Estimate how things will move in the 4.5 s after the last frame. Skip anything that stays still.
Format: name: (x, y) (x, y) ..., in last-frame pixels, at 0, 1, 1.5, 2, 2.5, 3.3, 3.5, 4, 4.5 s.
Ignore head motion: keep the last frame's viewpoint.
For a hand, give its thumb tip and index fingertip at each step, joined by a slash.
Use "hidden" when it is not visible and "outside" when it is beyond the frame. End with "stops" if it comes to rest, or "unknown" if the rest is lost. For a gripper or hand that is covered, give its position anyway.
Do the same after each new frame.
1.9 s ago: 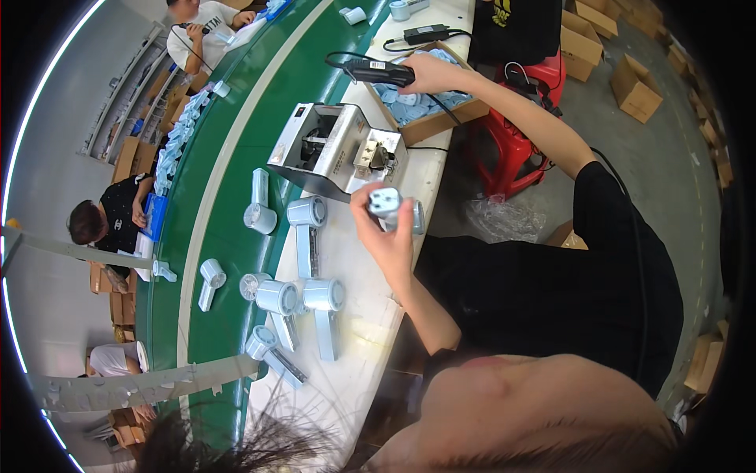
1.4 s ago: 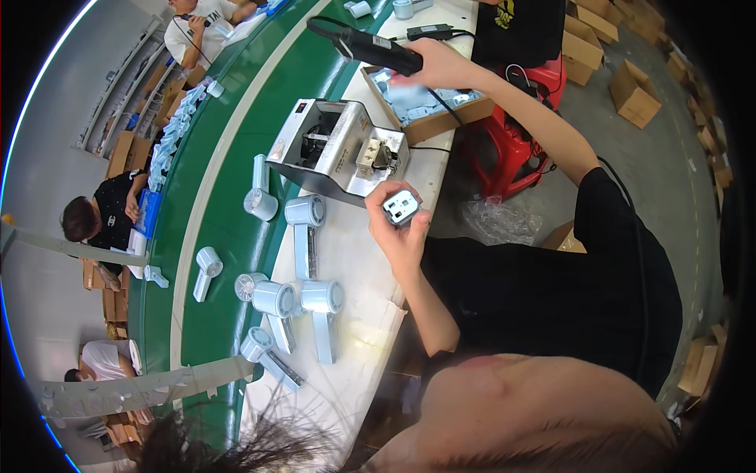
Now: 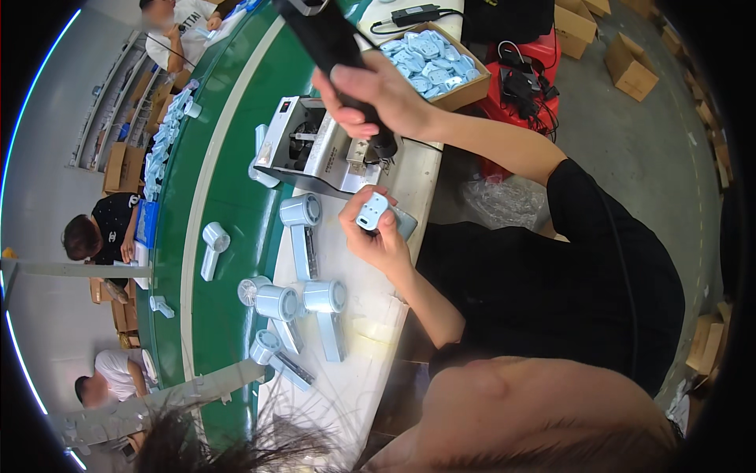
black electric screwdriver: (337, 59) (217, 110) (253, 86) (333, 65) (341, 91) (229, 132) (238, 128) (211, 132) (203, 128)
right hand: (330, 76)/(320, 98) (224, 189)/(270, 194) (260, 169)/(300, 182) (322, 102)/(320, 109) (305, 51)/(318, 117) (221, 204)/(259, 207) (228, 206)/(263, 206) (257, 229)/(262, 212) (282, 256)/(297, 228)

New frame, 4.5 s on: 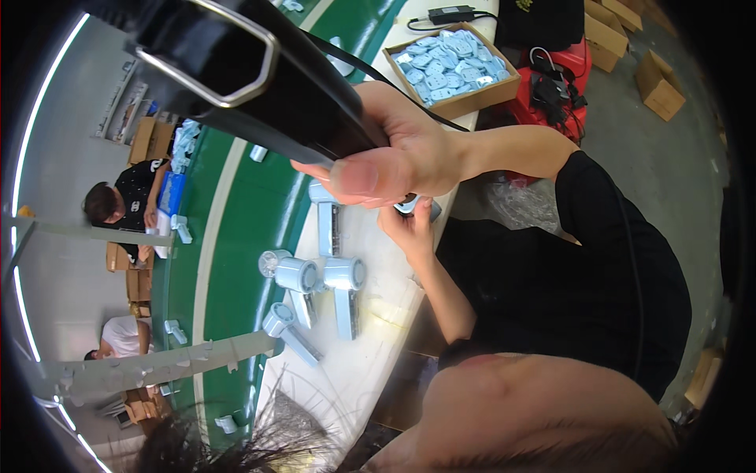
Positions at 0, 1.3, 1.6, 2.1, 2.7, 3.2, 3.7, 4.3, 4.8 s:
black electric screwdriver: (266, 89) (413, 131) (388, 142) (367, 161) (444, 52) (423, 53) (435, 245) (418, 62) (366, 62)
light blue handheld fan: (419, 207) (281, 133) stops
light blue handheld fan: (259, 153) (281, 112) (285, 106) (188, 137) (441, 174) (402, 194) (386, 204) (408, 189) (417, 179)
left hand: (422, 193)/(398, 182) (271, 142)/(254, 125) (281, 135)/(268, 125) (152, 156)/(149, 155) (410, 193)/(384, 192) (408, 197)/(368, 170) (422, 199)/(361, 179) (407, 202)/(389, 183) (415, 192)/(397, 174)
right hand: (322, 193)/(332, 184) (415, 161)/(411, 127) (403, 171)/(401, 135) (390, 187)/(385, 160) (470, 75)/(469, 49) (448, 75)/(432, 43) (441, 202)/(435, 199) (394, 51)/(391, 70) (360, 75)/(364, 96)

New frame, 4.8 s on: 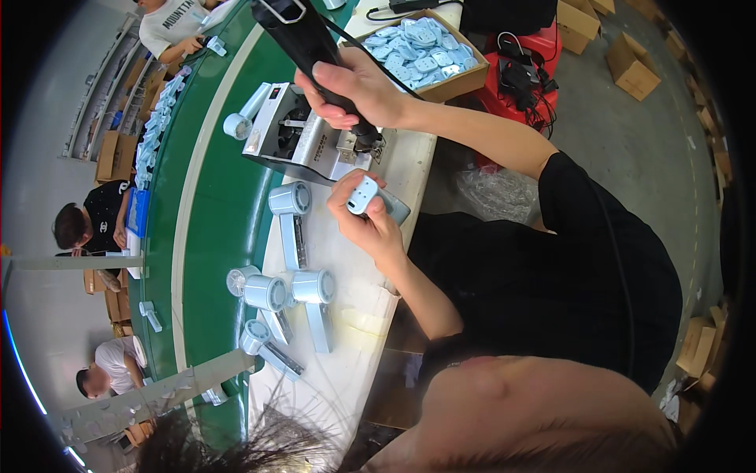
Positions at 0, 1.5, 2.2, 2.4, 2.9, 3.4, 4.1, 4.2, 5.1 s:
black electric screwdriver: (317, 59) (281, 96) (355, 30) (318, 49) (329, 55) (242, 91) (218, 111) (220, 105) (316, 52)
light blue handheld fan: (378, 202) (368, 203) (351, 219) (373, 197) (374, 198) (368, 206) (377, 196) stops
small light blue end cap: (361, 195) (351, 196) (317, 218) (354, 189) (357, 189) (350, 200) (361, 189) stops
left hand: (379, 201)/(359, 180) (367, 191)/(346, 178) (319, 210)/(309, 195) (364, 193)/(344, 174) (372, 192)/(352, 175) (370, 193)/(351, 175) (374, 185)/(350, 174) (374, 186)/(349, 173) (365, 194)/(352, 174)
right hand: (309, 75)/(316, 97) outside/(253, 91) (346, 21)/(327, 53) (307, 68)/(320, 91) (322, 60)/(322, 96) (233, 25)/(252, 119) (195, 132)/(253, 163) (192, 128)/(253, 161) (313, 75)/(307, 96)

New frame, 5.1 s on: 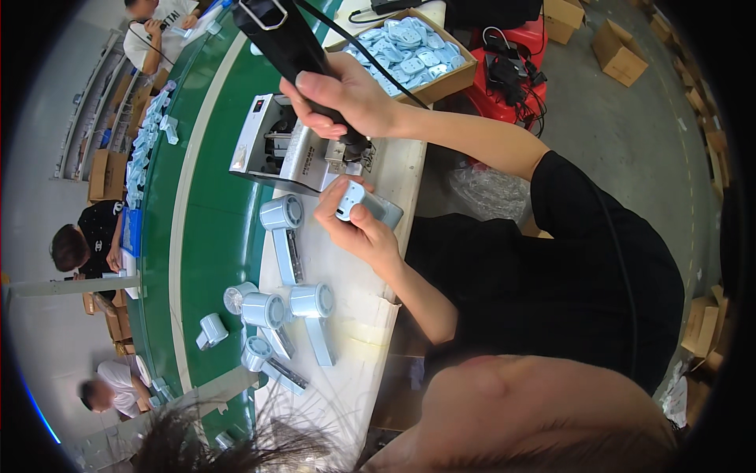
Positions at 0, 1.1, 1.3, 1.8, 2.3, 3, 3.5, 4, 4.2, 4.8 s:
black electric screwdriver: (298, 59) (218, 148) (226, 129) (249, 147) (414, 79) (348, 136) (348, 154) (382, 28) (385, 47) (367, 115)
light blue handheld fan: (367, 207) (371, 209) (377, 202) (378, 211) (290, 332) (214, 145) stops
light blue handheld fan: (211, 331) (211, 331) (211, 331) (211, 331) (211, 331) (211, 331) (205, 258) (333, 332) (355, 250) (344, 239)
small light blue end cap: (350, 201) (354, 207) (361, 201) (365, 211) (280, 342) hidden hidden hidden hidden hidden
left hand: (358, 206)/(343, 184) (362, 200)/(347, 192) (365, 199)/(346, 187) (385, 213)/(356, 193) (296, 343)/(262, 310) (186, 262)/(171, 239) (196, 294)/(183, 283) (277, 322)/(259, 316) (334, 231)/(312, 236) (352, 217)/(332, 213)
right hand: (296, 84)/(291, 106) (180, 157)/(259, 194) (191, 153)/(265, 193) (251, 120)/(234, 192) (451, 130)/(396, 126) (356, 183)/(348, 159) (361, 197)/(350, 166) (397, 58)/(400, 35) (417, 68)/(410, 42) (390, 147)/(367, 109)

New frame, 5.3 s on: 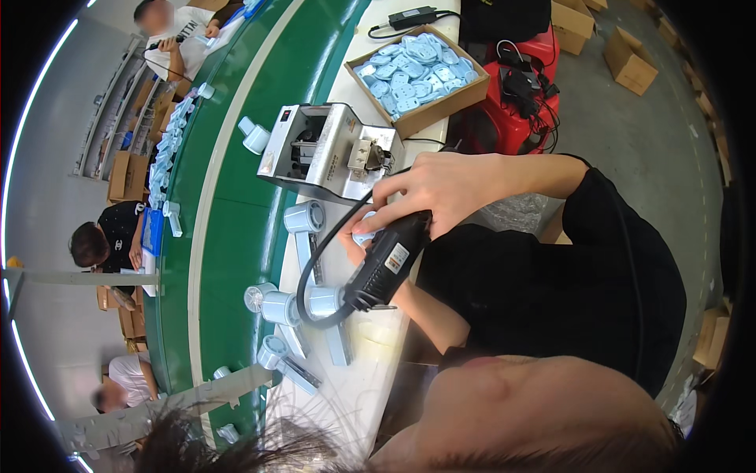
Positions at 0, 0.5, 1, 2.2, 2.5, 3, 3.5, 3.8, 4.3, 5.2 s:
black electric screwdriver: (387, 260) (362, 57) (319, 82) (197, 207) (190, 208) (354, 105) (346, 96) (340, 122) (262, 198) (365, 131)
light blue handheld fan: (369, 231) (392, 230) (384, 230) (383, 234) (385, 236) (383, 231) stops
left hand: (384, 218)/(361, 213) (375, 245)/(360, 216) (379, 237)/(358, 214) (380, 234)/(360, 212) (384, 239)/(360, 213) (392, 240)/(362, 210) (393, 236)/(366, 209) (392, 235)/(364, 208) (396, 232)/(359, 208) (388, 231)/(363, 210)
right hand: (428, 231)/(365, 231) (352, 106)/(357, 108) (320, 96)/(313, 114) (204, 242)/(268, 238) (207, 261)/(265, 240) (369, 58)/(319, 102) (348, 87)/(329, 116) outside/(294, 120) (234, 209)/(278, 240) (431, 25)/(328, 126)

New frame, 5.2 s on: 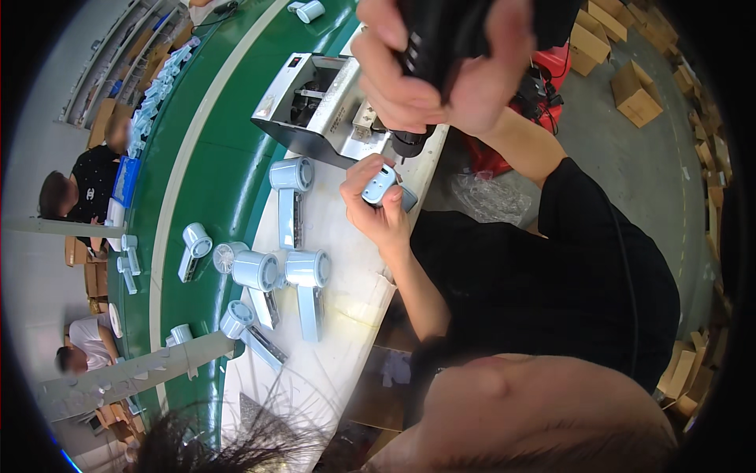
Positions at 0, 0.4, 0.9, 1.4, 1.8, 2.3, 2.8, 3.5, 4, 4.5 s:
black electric screwdriver: (435, 53) (401, 73) (370, 103) (370, 86) (363, 87) (400, 31) (406, 20) (354, 158) (369, 27) (412, 36)
light blue handheld fan: (390, 190) (351, 263) (233, 114) (315, 40) stops
light blue handheld fan: (194, 250) (194, 250) (194, 250) (208, 207) (163, 212) (396, 212) (400, 199) (400, 205) (398, 193) (391, 196)
small light blue end cap: (379, 184) (352, 262) (196, 133) hidden hidden hidden hidden hidden hidden hidden
small light blue end cap: hidden hidden hidden hidden hidden hidden hidden (379, 202) (371, 189) (373, 191)
left hand: (395, 192)/(366, 170) (389, 265)/(331, 227) (210, 123)/(198, 125) (202, 250)/(192, 229) (135, 231)/(112, 225) (346, 226)/(339, 202) (398, 191)/(365, 164) (393, 189)/(352, 173) (387, 196)/(367, 173) (391, 197)/(369, 171)
right hand: outside/(390, 42) (414, 103)/(389, 112) (379, 147)/(365, 126) (374, 124)/(373, 117) (367, 128)/(364, 117) (419, 58)/(421, 34) (419, 52)/(422, 37) (389, 193)/(380, 165) (360, 19)/(338, 45) outside/(362, 25)

